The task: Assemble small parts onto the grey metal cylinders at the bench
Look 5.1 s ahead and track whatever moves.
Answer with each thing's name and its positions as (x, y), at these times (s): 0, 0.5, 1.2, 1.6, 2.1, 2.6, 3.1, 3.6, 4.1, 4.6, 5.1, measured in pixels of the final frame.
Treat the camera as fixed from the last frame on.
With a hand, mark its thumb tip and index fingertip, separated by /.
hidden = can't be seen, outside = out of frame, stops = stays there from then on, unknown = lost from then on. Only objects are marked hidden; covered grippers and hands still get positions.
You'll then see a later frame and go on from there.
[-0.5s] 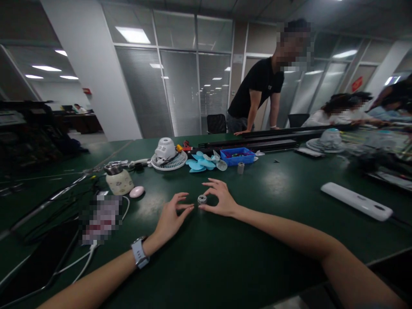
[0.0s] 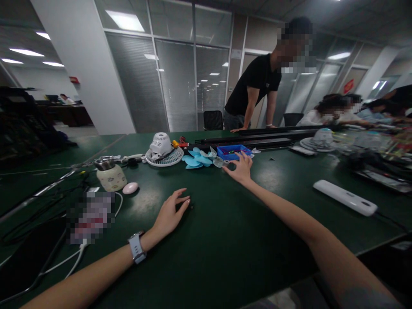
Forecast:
narrow grey metal cylinder: (232, 167) (232, 167) (232, 167) (232, 167) (232, 167) (235, 166) (231, 174) (197, 198) (197, 200) (197, 196) (238, 168)
left hand: (188, 202)/(187, 190) (181, 200)/(186, 199) (178, 202)/(183, 209) (179, 203)/(183, 210) (179, 203)/(183, 210) (180, 203)/(184, 211) (181, 203)/(186, 208) (197, 195)/(199, 190) (197, 188)/(194, 185) (188, 204)/(184, 199) (184, 197)/(183, 192)
right hand: (223, 169)/(228, 166) (228, 166)/(233, 162) (192, 204)/(190, 200) (230, 154)/(231, 155) (231, 157)/(231, 158) (233, 164)/(235, 158) (228, 179)/(229, 172) (194, 209)/(197, 198) (195, 209)/(198, 198) (197, 206)/(200, 196) (236, 167)/(240, 165)

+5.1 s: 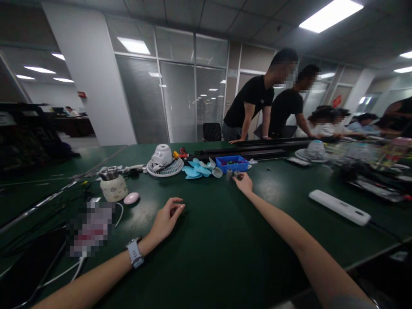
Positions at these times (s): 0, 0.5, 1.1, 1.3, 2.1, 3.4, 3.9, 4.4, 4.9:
wide grey metal cylinder: (229, 175) (229, 175) (229, 175) (229, 175) (228, 174) (196, 209) (196, 207) (217, 174) (218, 174)
left hand: (183, 206)/(182, 201) (173, 200)/(173, 199) (175, 200)/(174, 200) (176, 200)/(174, 200) (178, 202)/(176, 201) (199, 201)/(192, 191) (188, 214)/(183, 205) (188, 215)/(185, 205) (177, 201)/(172, 200)
right hand: (234, 176)/(237, 174) (185, 213)/(183, 206) (227, 177)/(224, 171) (238, 167)/(235, 161) (225, 174)/(231, 171) (192, 219)/(197, 209) (194, 216)/(199, 204) (214, 176)/(220, 174) (189, 215)/(187, 205)

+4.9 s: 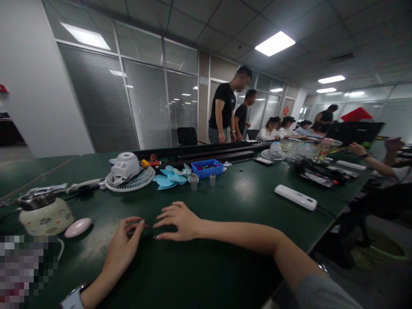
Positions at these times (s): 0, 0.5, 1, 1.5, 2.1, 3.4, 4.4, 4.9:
narrow grey metal cylinder: (212, 180) (212, 180) hidden hidden (211, 179) (181, 217) (178, 218) (208, 180)
left hand: (147, 221)/(140, 220) (149, 222)/(136, 221) (151, 225)/(134, 226) (151, 224)/(136, 224) (152, 224)/(138, 225) (175, 216)/(167, 207) (164, 230)/(154, 220) (164, 232)/(157, 221)
right hand: (163, 235)/(159, 224) (174, 207)/(170, 206) (194, 177)/(192, 175) (194, 178)/(191, 177) (207, 179)/(209, 170) (174, 231)/(173, 201) (173, 232)/(170, 210) (205, 182)/(206, 175)

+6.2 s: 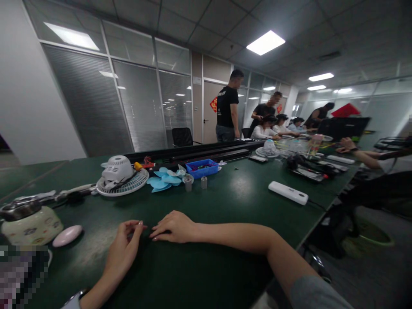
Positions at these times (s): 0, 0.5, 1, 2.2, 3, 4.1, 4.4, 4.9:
wide grey metal cylinder: (188, 183) (188, 183) (188, 183) (186, 184) (174, 214) (175, 218) (189, 184) (190, 185)
left hand: (144, 222)/(139, 223) (143, 222)/(139, 223) (144, 223)/(139, 223) (145, 223)/(139, 223) (168, 218)/(163, 208) (165, 236)/(157, 221) (155, 225)/(151, 222) (152, 223)/(150, 222)
right hand: (154, 242)/(149, 238) (198, 178)/(196, 176) (204, 177)/(202, 177) (181, 186)/(182, 179) (168, 230)/(165, 205) (173, 225)/(170, 209) (188, 187)/(189, 178) (189, 189)/(191, 177)

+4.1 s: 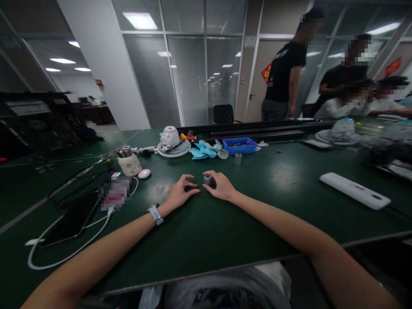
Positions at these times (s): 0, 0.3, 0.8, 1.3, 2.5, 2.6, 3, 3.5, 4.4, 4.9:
wide grey metal cylinder: (207, 180) (223, 157) stops
narrow grey metal cylinder: (238, 159) (238, 159) (238, 159) (238, 159) hidden hidden (236, 159) (196, 182) (203, 175) (237, 159)
left hand: (199, 190)/(194, 179) (192, 181)/(190, 179) (190, 178)/(189, 179) (184, 175)/(184, 178) (188, 176)/(187, 179) (188, 176)/(187, 179) (190, 177)/(187, 179) (195, 181)/(195, 174) (190, 189)/(190, 186) (189, 186)/(188, 182)
right hand: (206, 185)/(205, 173) (222, 160)/(223, 153) (223, 162)/(226, 152) (196, 190)/(193, 185) (228, 149)/(229, 147) (232, 151)/(235, 145) (233, 160)/(236, 156) (195, 186)/(193, 178) (202, 178)/(202, 170) (236, 158)/(239, 154)

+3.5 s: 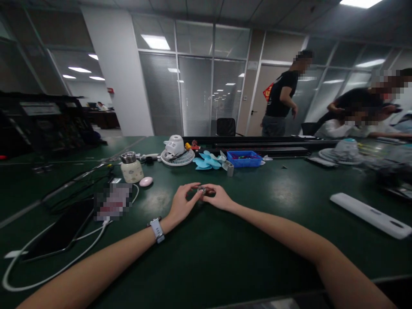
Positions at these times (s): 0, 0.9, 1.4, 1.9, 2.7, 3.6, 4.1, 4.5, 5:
narrow grey metal cylinder: (202, 193) (208, 186) (242, 171) stops
left hand: (200, 192)/(200, 185) (194, 200)/(193, 197) (192, 197)/(192, 193) (178, 191)/(180, 187) (178, 191)/(181, 189) stops
right hand: (199, 197)/(198, 189) (207, 189)/(207, 180) (241, 170)/(244, 166) (196, 199)/(195, 194) (243, 160)/(245, 162) (242, 162)/(245, 163) (243, 164)/(245, 165) (231, 167)/(234, 164) (225, 172)/(230, 169)

